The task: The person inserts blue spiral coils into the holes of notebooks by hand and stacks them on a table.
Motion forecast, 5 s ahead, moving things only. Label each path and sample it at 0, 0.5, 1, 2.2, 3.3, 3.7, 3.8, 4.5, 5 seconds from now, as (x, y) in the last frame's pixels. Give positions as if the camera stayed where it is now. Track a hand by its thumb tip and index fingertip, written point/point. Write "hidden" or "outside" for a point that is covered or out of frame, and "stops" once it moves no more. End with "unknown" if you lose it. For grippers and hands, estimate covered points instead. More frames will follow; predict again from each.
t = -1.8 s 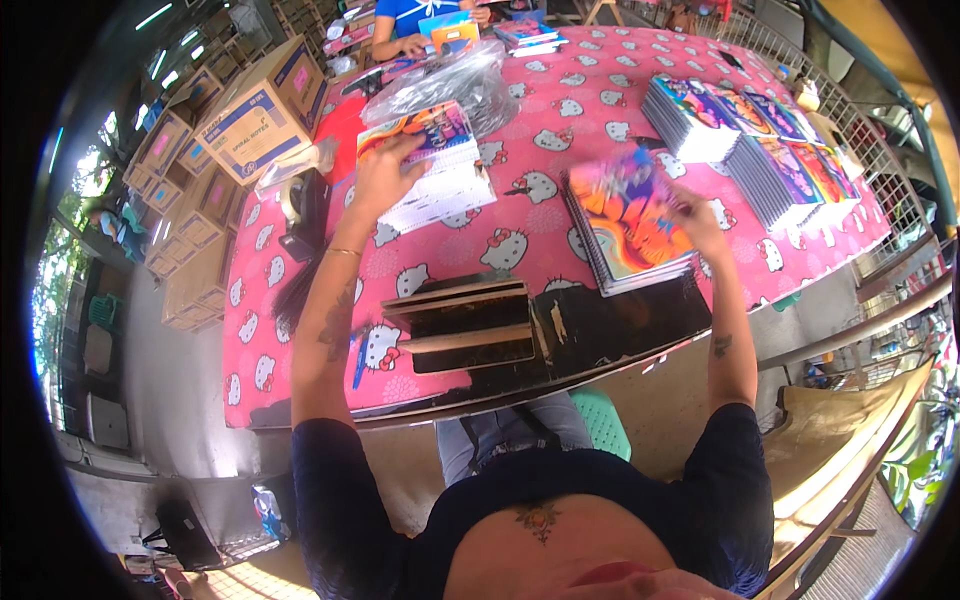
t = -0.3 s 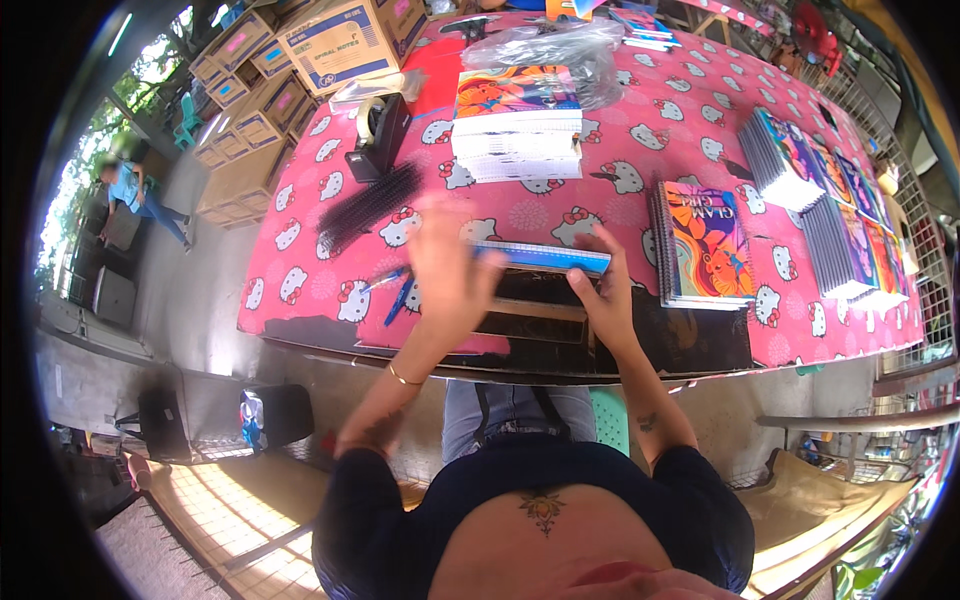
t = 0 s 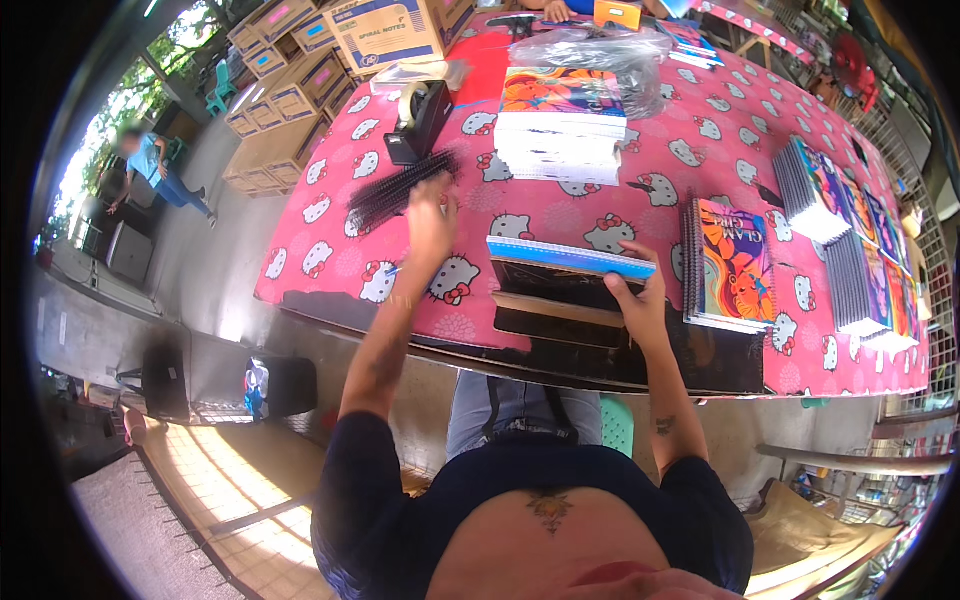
thin dark spiral coil: hidden (436, 209) (433, 251) (439, 242) (445, 242) (453, 235) (466, 238) (503, 246) (526, 253)
left hand: (453, 197)/(448, 182) (465, 204)/(464, 189) (487, 238)/(484, 222) (533, 256)/(509, 203) (522, 241)/(518, 228) (543, 303)/(527, 243) (540, 280)/(518, 219) (558, 325)/(564, 261) (575, 329)/(584, 279)
right hand: (603, 277)/(620, 244) (570, 264)/(582, 227) (516, 240)/(515, 231) (541, 239)/(538, 235) (545, 237)/(544, 228) (557, 246)/(553, 233) (558, 251)/(554, 237) (590, 267)/(583, 240) (608, 283)/(625, 226)

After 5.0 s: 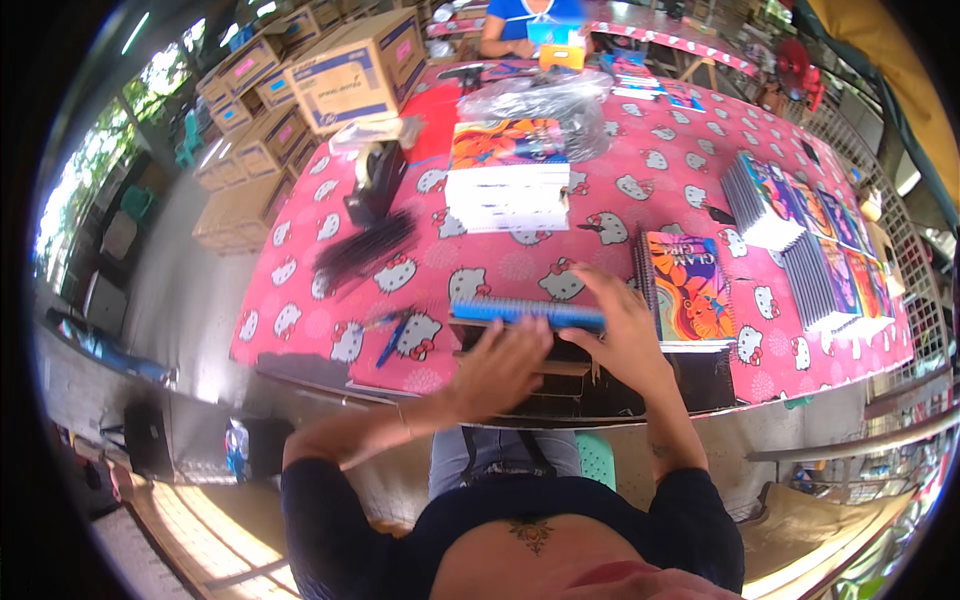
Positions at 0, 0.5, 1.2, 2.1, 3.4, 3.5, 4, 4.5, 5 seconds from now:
colorful Glam Girl notebook: (531, 315) (515, 312) (496, 303) (505, 298) (689, 289) stops
colorful Glam Girl notebook: (509, 144) (509, 144) (509, 144) (509, 144) (549, 291) (545, 291) (523, 308) (537, 302) (537, 302)
thin dark spiral coil: (487, 304) (484, 299) (485, 290) (505, 288) (649, 290) stops
black and brown cardboard holder: (533, 361) (533, 361) (533, 361) (533, 361) (533, 361) (533, 361) (512, 352) (524, 360) (524, 360)
left hand: (540, 373)/(542, 324) (551, 367)/(553, 311) (565, 361)/(568, 301) (552, 317)/(565, 302) (539, 273)/(553, 252) (528, 276)/(543, 254) (438, 301)/(446, 277) (408, 239)/(409, 227) (441, 300)/(441, 291)
right hand: (565, 326)/(575, 271) (569, 326)/(572, 300) (554, 328)/(552, 309) (570, 324)/(570, 304) (577, 333)/(587, 314) (568, 333)/(577, 313) (557, 330)/(577, 298) (594, 301)/(604, 281) (483, 293)/(479, 287)

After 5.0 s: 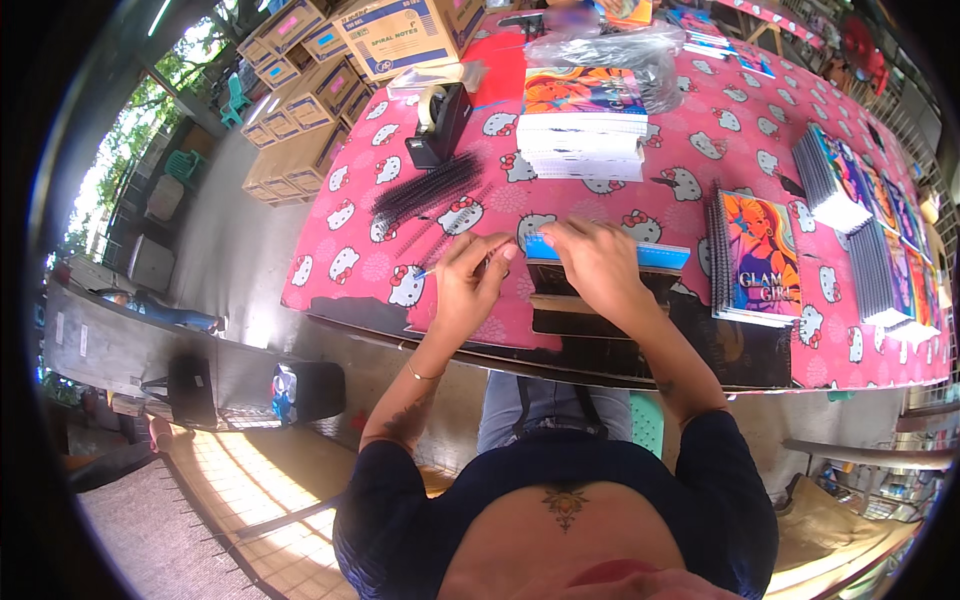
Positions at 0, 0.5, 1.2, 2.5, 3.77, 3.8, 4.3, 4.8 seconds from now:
thin dark spiral coil: (468, 252) (462, 266) (473, 246) (529, 238) (557, 232) (559, 233) (543, 229) (544, 230)
left hand: (510, 246)/(510, 235) (506, 250)/(502, 255) (560, 256)/(534, 206) (613, 285)/(604, 214) (647, 299)/(647, 234) (651, 279)/(647, 210) (652, 291)/(648, 231) (641, 285)/(620, 263)
right hand: (554, 240)/(550, 233) (552, 245)/(549, 235) (572, 250)/(564, 239) (618, 257)/(613, 221) (661, 273)/(656, 256) (659, 273)/(654, 257) (650, 275)/(646, 262) (651, 278)/(655, 263)

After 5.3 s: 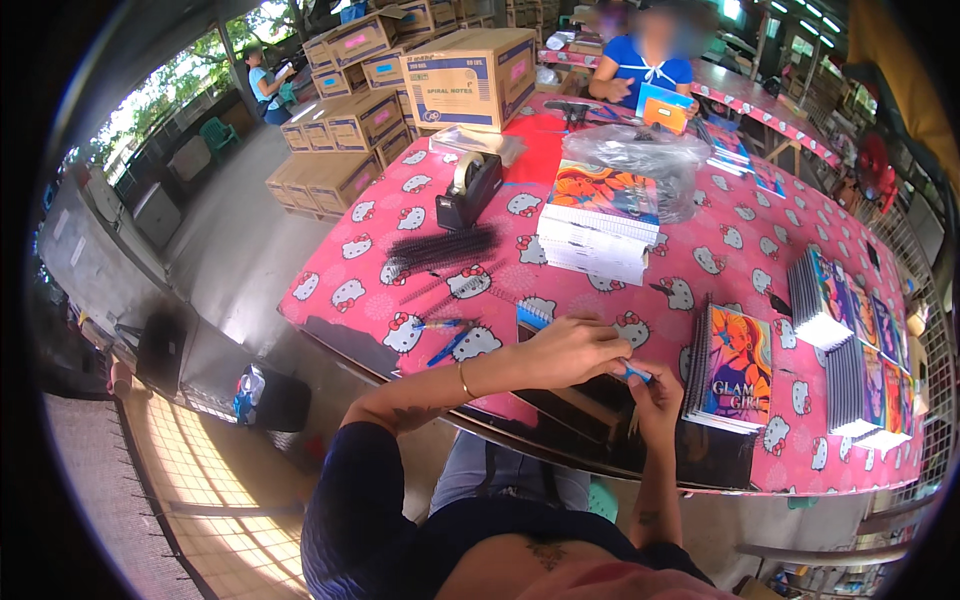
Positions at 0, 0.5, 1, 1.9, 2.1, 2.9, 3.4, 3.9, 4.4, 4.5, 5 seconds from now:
colorful Glam Girl notebook: (586, 345) (585, 345) (580, 344) (574, 341) (574, 339) (730, 325) (735, 365) stops
colorful Glam Girl notebook: (605, 193) (605, 193) (605, 193) (605, 193) (605, 193) (605, 193) (612, 194) (649, 335) (601, 340) (588, 344) (585, 345)
thin dark spiral coil: (547, 313) (549, 317) (560, 322) (574, 329) (579, 329) (666, 292) (698, 353) (706, 358) stops
left hand: (620, 374)/(616, 357) (617, 376)/(611, 356) (621, 393)/(628, 329) (624, 386)/(637, 339) (626, 362)/(630, 346) (673, 340)/(689, 308) (590, 218)/(597, 207) (632, 289)/(648, 282) (585, 321)/(600, 307) (568, 331)/(587, 313) (517, 324)/(518, 303)
right hand: (629, 378)/(632, 364) (630, 378)/(632, 363) (628, 379)/(642, 350) (638, 374)/(641, 356) (649, 365)/(645, 354) (742, 378)/(768, 354) (763, 384)/(777, 369) (661, 377)/(690, 348) (624, 383)/(643, 357) (611, 385)/(638, 353) (615, 372)/(645, 342)

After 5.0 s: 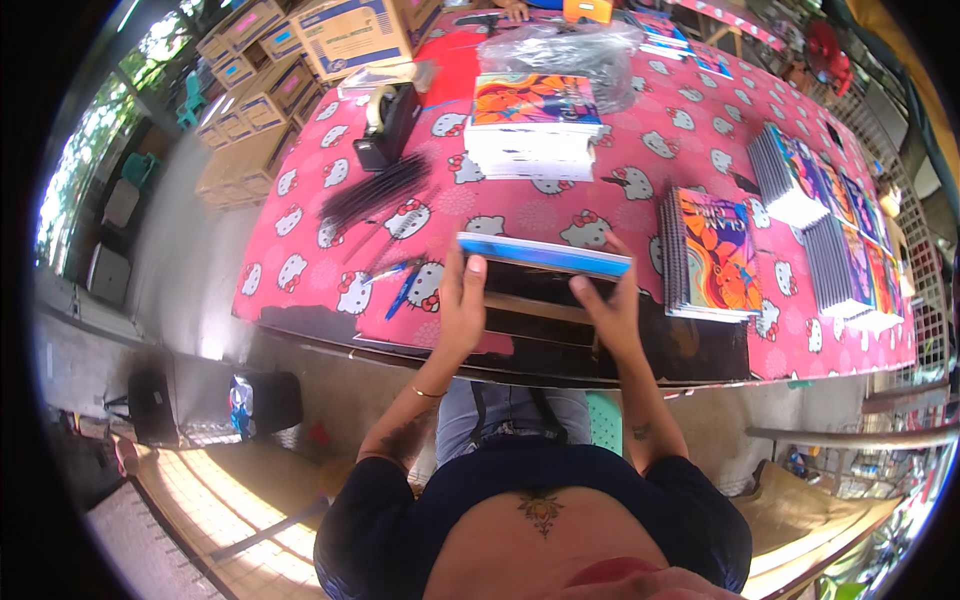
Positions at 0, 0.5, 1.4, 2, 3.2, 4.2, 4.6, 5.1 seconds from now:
colorful Glam Girl notebook: (543, 255) (550, 259) (562, 258) (561, 256) (561, 261) (552, 267) (569, 267) (558, 268)
thin dark spiral coil: hidden (407, 210) (418, 256) (440, 220) (457, 253) (493, 249) (505, 246) (512, 256)
left hand: (463, 251)/(461, 227) (449, 205)/(448, 188) (473, 244)/(470, 237) (523, 306)/(484, 251) (520, 268)/(516, 249) (546, 314)/(544, 255) (564, 287)/(555, 222) (587, 288)/(590, 217)
right hand: (582, 278)/(609, 239) (574, 273)/(592, 234) (502, 255)/(505, 247) (527, 249)/(520, 239) (553, 263)/(544, 247) (579, 270)/(567, 249) (587, 280)/(583, 228) (612, 284)/(615, 253)

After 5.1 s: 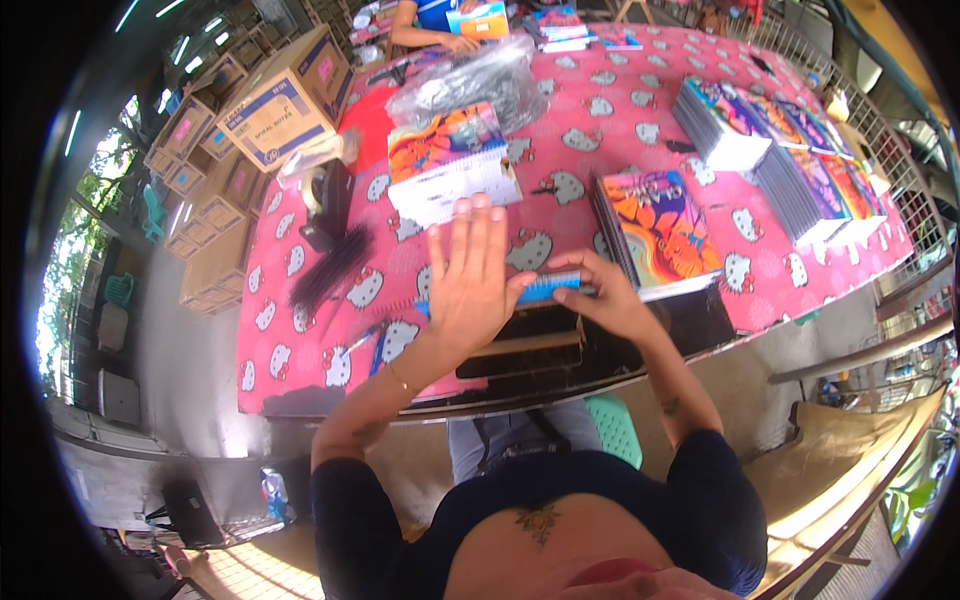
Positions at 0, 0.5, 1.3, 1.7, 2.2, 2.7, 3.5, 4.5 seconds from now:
colorful Glam Girl notebook: (502, 295) (496, 296) (495, 295) (486, 299) (487, 300) (545, 222) (659, 228) (638, 232)
colorful Glam Girl notebook: (446, 142) (446, 142) (446, 142) (446, 142) (446, 142) (446, 142) (446, 142) (551, 263)
thin dark spiral coil: (458, 297) (480, 286) (482, 286) (479, 290) (480, 290) (524, 162) (613, 234) (588, 212)
left hand: (539, 305)/(517, 239) (568, 326)/(544, 260) (560, 289)/(550, 278) (542, 300)/(546, 275) (520, 301)/(528, 281) (527, 186)/(528, 157) (615, 246)/(631, 235) (512, 266)/(528, 233)
right hand: (559, 294)/(553, 264) (560, 298)/(552, 283) (588, 280)/(585, 274) (573, 285)/(571, 271) (664, 253)/(671, 226) (705, 259)/(709, 241) (714, 257)/(715, 243) (584, 291)/(589, 268)

